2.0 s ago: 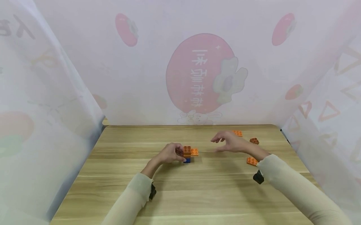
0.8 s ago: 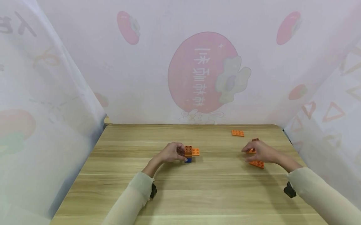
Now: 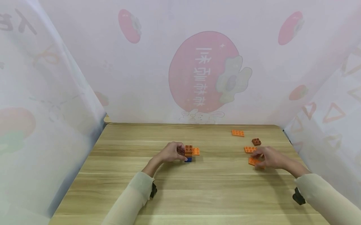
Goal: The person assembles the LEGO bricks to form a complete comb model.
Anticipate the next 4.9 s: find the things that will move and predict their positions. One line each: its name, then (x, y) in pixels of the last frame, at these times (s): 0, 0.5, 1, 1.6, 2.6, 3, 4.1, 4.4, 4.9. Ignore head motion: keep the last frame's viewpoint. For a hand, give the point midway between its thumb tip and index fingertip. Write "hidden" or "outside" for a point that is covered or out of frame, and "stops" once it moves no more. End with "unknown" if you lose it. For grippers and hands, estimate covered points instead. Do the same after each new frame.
flat orange LEGO plate: (255, 162) (255, 162) (256, 162) (253, 159) (239, 151) (231, 149) (213, 147) (209, 146) (199, 147)
right hand: (244, 161) (245, 163) (246, 162) (242, 158) (229, 151) (222, 149) (204, 147) (199, 147) (190, 147)

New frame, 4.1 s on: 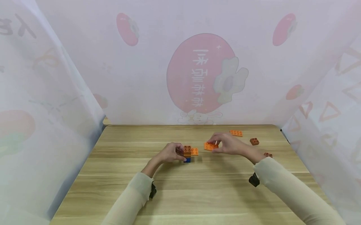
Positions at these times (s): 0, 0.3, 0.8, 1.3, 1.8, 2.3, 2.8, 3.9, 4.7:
flat orange LEGO plate: (211, 146) (207, 146) (198, 147) (193, 147) stops
right hand: (202, 147) (198, 147) (189, 147) (184, 148) (182, 148) (182, 148) (182, 148) (182, 148) (195, 143)

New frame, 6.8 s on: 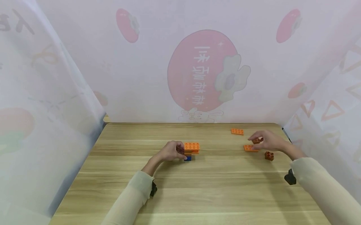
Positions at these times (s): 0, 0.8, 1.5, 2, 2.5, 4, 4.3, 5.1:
brown square LEGO brick: (269, 156) (269, 156) (269, 155) (269, 155) (268, 155) (254, 144) (248, 143) (231, 139)
right hand: (242, 144) (254, 150) (260, 155) (261, 156) (260, 156) (246, 144) (241, 143) (225, 139)

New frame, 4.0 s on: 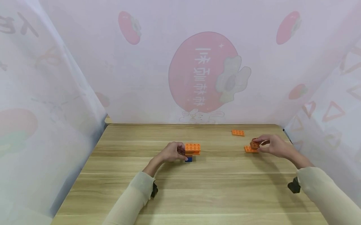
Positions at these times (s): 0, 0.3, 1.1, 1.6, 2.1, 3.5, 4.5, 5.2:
brown square LEGO brick: (254, 145) (249, 143) (232, 139) (220, 139) (209, 141) (191, 144) stops
right hand: (247, 145) (242, 144) (225, 140) (213, 140) (202, 141) (183, 145) stops

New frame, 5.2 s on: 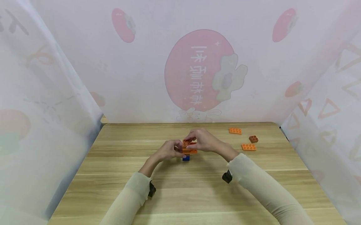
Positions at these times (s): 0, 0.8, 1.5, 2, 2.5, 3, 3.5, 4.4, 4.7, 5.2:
right hand: (179, 144) (179, 145) (179, 145) (179, 145) (188, 139) (202, 137) (218, 138) (235, 143) (237, 145) (238, 147)

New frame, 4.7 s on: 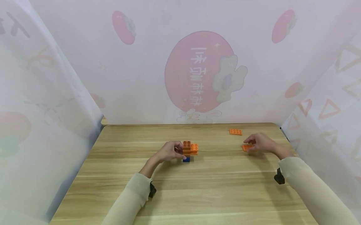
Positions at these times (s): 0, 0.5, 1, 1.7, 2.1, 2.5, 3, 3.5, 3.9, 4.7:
flat orange LEGO plate: (248, 148) (249, 148) (249, 148) (246, 148) (243, 146) (237, 143) (228, 140) (219, 139) (213, 139) (201, 139)
right hand: (238, 146) (239, 148) (239, 149) (237, 148) (233, 146) (227, 143) (219, 141) (210, 140) (203, 140) (191, 140)

